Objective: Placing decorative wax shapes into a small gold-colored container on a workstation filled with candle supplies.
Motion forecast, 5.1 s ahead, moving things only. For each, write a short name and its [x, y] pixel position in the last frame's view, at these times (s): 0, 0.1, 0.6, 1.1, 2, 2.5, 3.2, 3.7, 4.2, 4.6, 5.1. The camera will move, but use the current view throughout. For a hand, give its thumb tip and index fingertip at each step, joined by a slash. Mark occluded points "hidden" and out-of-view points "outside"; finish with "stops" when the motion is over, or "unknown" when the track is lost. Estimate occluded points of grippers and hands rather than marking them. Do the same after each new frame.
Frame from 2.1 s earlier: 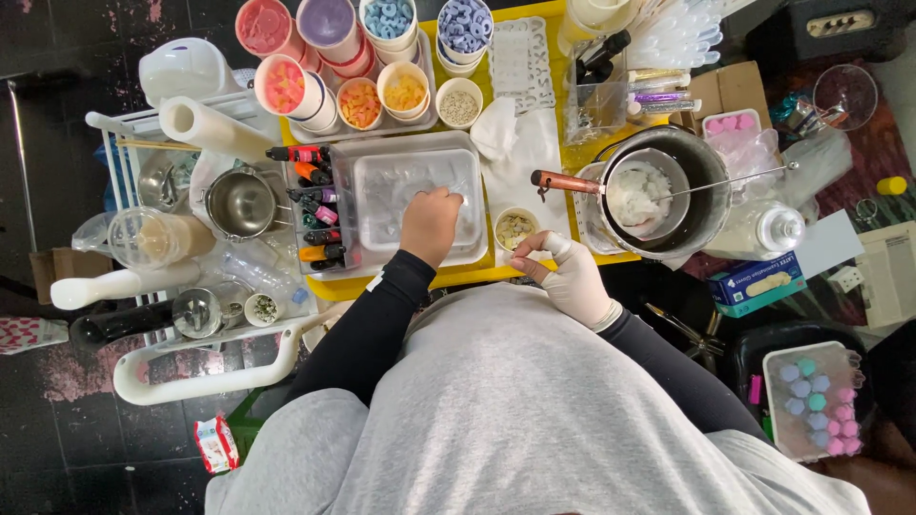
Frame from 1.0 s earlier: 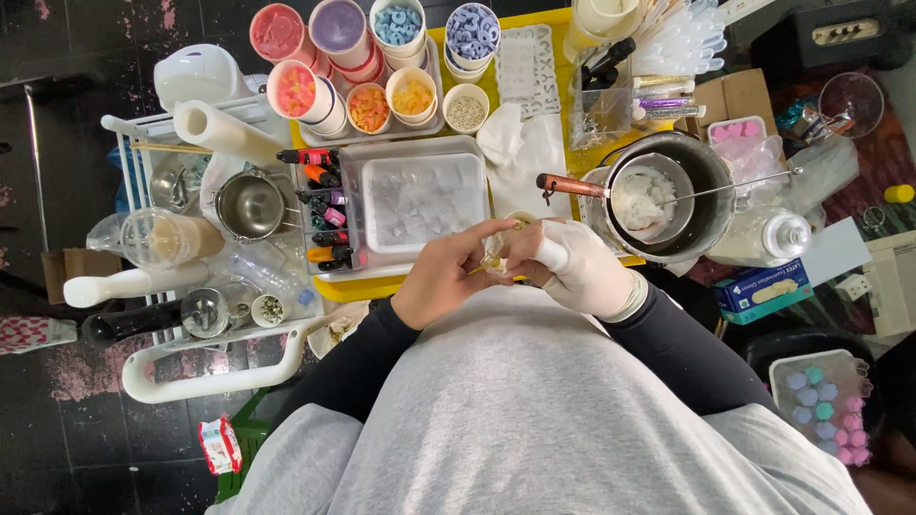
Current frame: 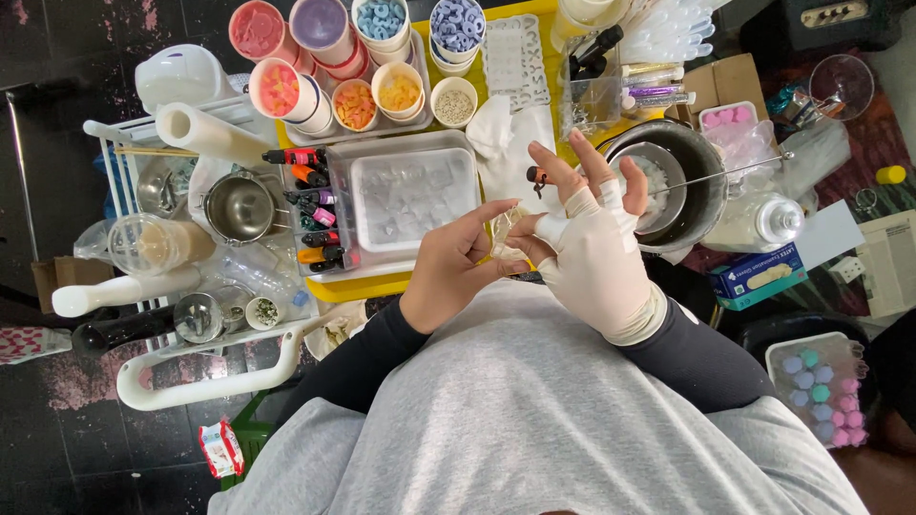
small clear plastic container: [507, 235] [507, 235] [508, 237] [506, 239] [500, 244] [501, 243] [471, 227] [483, 236] [471, 211] [448, 198] hidden
left hand: [524, 270]/[511, 202] [524, 270]/[511, 202] [526, 274]/[513, 206] [520, 271]/[507, 204] [515, 274]/[505, 212] [515, 273]/[506, 209] [439, 193]/[490, 209] [454, 218]/[481, 223] [424, 240]/[420, 229] [435, 216]/[431, 206] [439, 208]/[433, 209]
right hand: [516, 245]/[519, 233] [515, 244]/[518, 236] [521, 241]/[521, 239] [522, 248]/[514, 235] [516, 254]/[513, 250] [517, 255]/[516, 247] [499, 261]/[498, 254] [476, 259]/[479, 220] [470, 217]/[476, 210] [455, 203]/[457, 197] [481, 204]/[478, 196]

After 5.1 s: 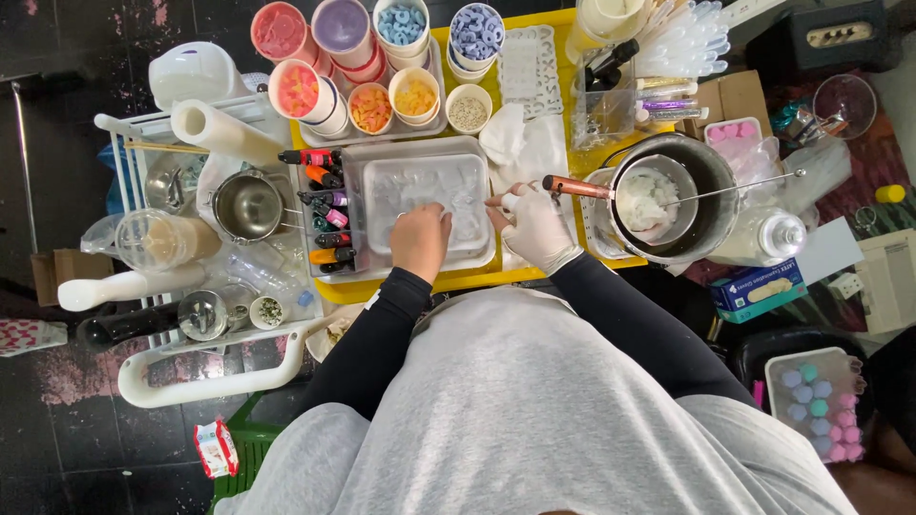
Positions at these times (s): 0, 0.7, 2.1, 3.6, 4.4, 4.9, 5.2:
small clear plastic container: hidden [480, 228] [473, 256] [478, 254] [492, 228] stops
left hand: [448, 215]/[442, 217] [471, 235]/[458, 215] [470, 239]/[486, 251] [480, 243]/[493, 252] [505, 227]/[506, 229] [520, 235]/[513, 241] [514, 232]/[505, 239]
right hand: [491, 214]/[488, 206] [495, 252]/[496, 234] [534, 230]/[533, 227] [529, 233]/[531, 225] [524, 235]/[536, 230] [528, 246]/[540, 242] [535, 233]/[542, 229]

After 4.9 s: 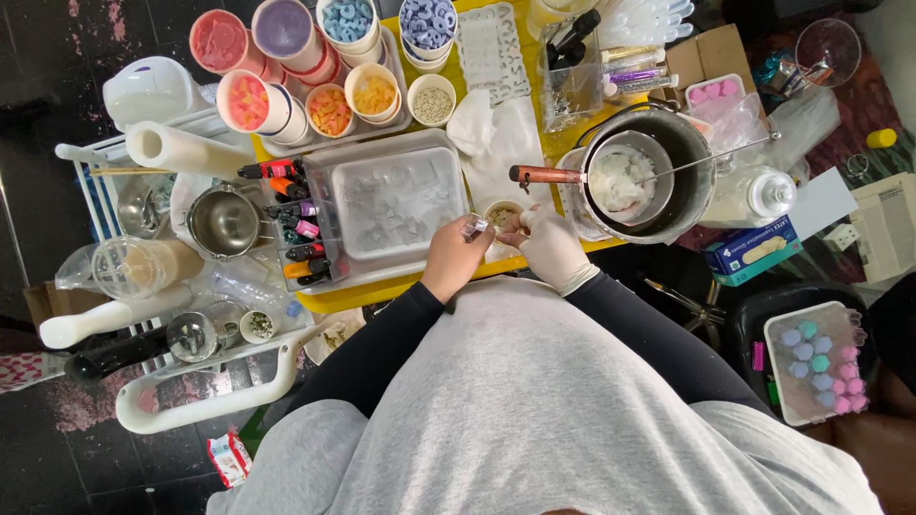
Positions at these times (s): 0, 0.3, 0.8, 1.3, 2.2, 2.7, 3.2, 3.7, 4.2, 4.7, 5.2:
small clear plastic container: [474, 227] [468, 226] [467, 229] [445, 240] [441, 249] [453, 255] [451, 247] [461, 255] stops
left hand: [492, 229]/[486, 236] [485, 227]/[478, 234] [488, 233]/[488, 234] [471, 237]/[466, 242] [460, 247]/[462, 247] [449, 222]/[478, 224] [450, 226]/[466, 233] [419, 214]/[483, 256] [430, 215]/[482, 256] stops
right hand: [501, 239]/[512, 234] [507, 226]/[514, 221] [505, 230]/[506, 221] [484, 241]/[480, 225] [478, 266]/[472, 254] [480, 287]/[478, 276] [481, 258]/[484, 251] [484, 264]/[475, 257] [496, 269]/[471, 253] [493, 266]/[470, 252] [487, 268]/[468, 253]

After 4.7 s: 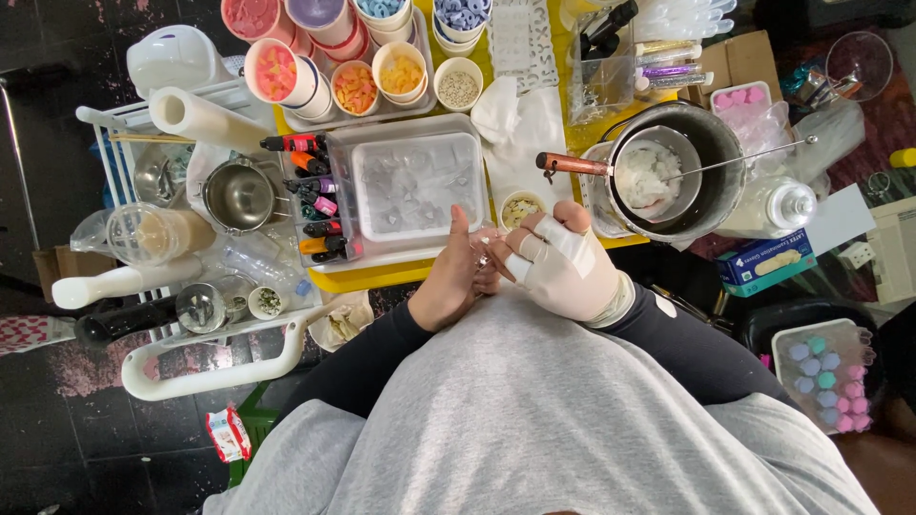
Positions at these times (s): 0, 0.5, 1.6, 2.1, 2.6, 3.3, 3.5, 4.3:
small clear plastic container: [484, 246] [484, 247] [488, 237] [487, 237] [486, 237] [485, 237] [485, 236] [471, 233]
left hand: [453, 204]/[505, 248] [456, 204]/[498, 250] [455, 207]/[515, 231] [461, 206]/[513, 233] [462, 207]/[510, 231] [460, 204]/[511, 229] [460, 209]/[506, 233] [442, 202]/[498, 225]
right hand: [513, 258]/[491, 242] [506, 259]/[489, 243] [503, 247]/[490, 226] [501, 249]/[490, 230] [504, 245]/[491, 230] [507, 245]/[500, 230] [505, 243]/[495, 228] [498, 246]/[496, 239]

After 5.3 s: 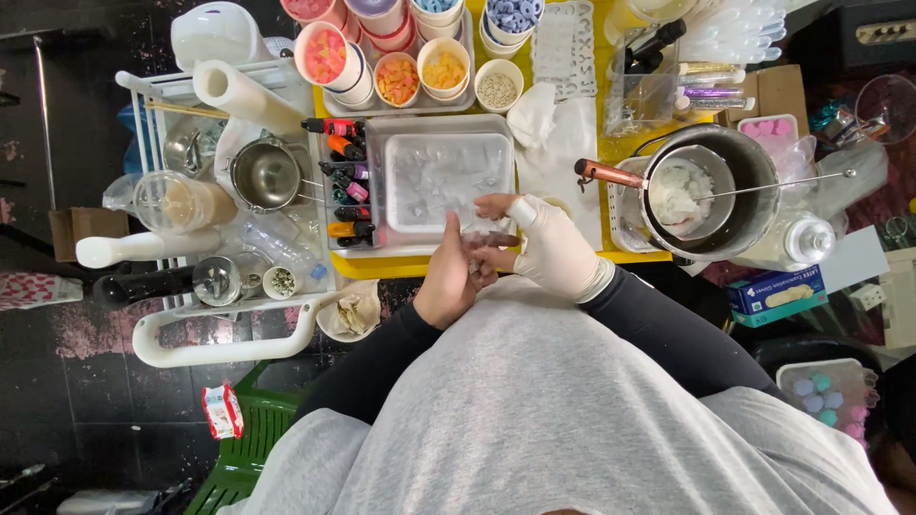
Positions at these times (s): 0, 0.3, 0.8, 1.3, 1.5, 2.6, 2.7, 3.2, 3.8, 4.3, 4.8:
small clear plastic container: [490, 229] [503, 182] hidden hidden hidden hidden hidden hidden hidden hidden hidden
small clear plastic container: hidden hidden hidden hidden hidden hidden hidden hidden [496, 217] [507, 249] [488, 267]
left hand: [451, 218]/[485, 244] [448, 225]/[463, 247] [451, 191]/[436, 200] [456, 185]/[451, 183] [461, 182]/[467, 178] [413, 239]/[410, 228] [415, 238]/[412, 228] [431, 237]/[429, 226] [475, 246]/[483, 232] [494, 206]/[521, 245] [484, 224]/[508, 265]
right hand: [483, 259]/[482, 204] [493, 200]/[506, 153] [489, 213]/[498, 175] [498, 220]/[508, 180] [498, 219]/[511, 181] [450, 184]/[455, 143] [460, 175]/[464, 131] [465, 183]/[470, 142] [506, 215]/[501, 190] [523, 244]/[526, 223] [551, 226]/[560, 219]

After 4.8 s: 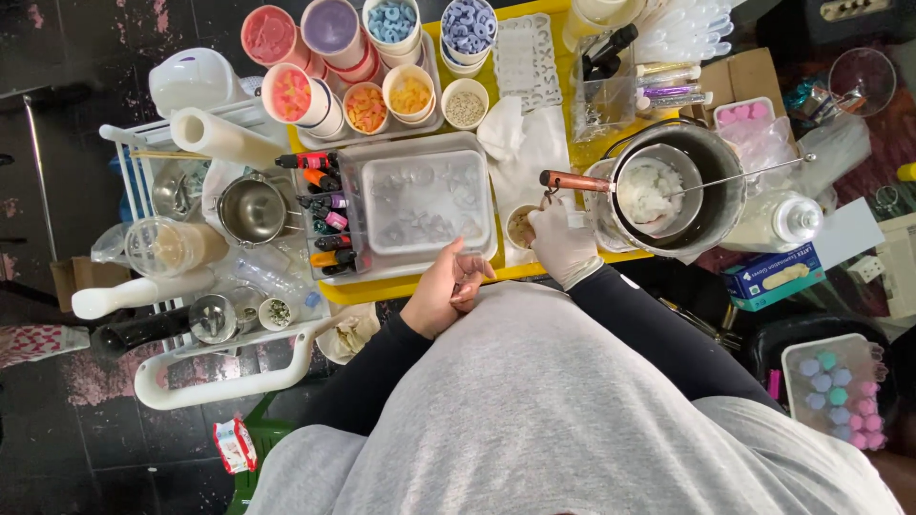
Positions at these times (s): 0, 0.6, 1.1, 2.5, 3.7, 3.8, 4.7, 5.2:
small clear plastic container: [467, 280] [456, 285] [459, 272] [489, 288] [495, 281] [526, 257] [491, 244] [506, 244]
left hand: [459, 239]/[486, 276] [450, 245]/[473, 281] [453, 243]/[468, 271] [486, 250]/[505, 261] [485, 251]/[504, 258] [491, 248]/[506, 255] [478, 231]/[492, 239] [488, 230]/[512, 222]
right hand: [528, 234]/[536, 227] [519, 229]/[530, 226] [507, 254]/[512, 244] [502, 272]/[503, 251] [501, 251]/[500, 237] [500, 246]/[501, 239] [509, 216]/[507, 215] [522, 218]/[516, 222]

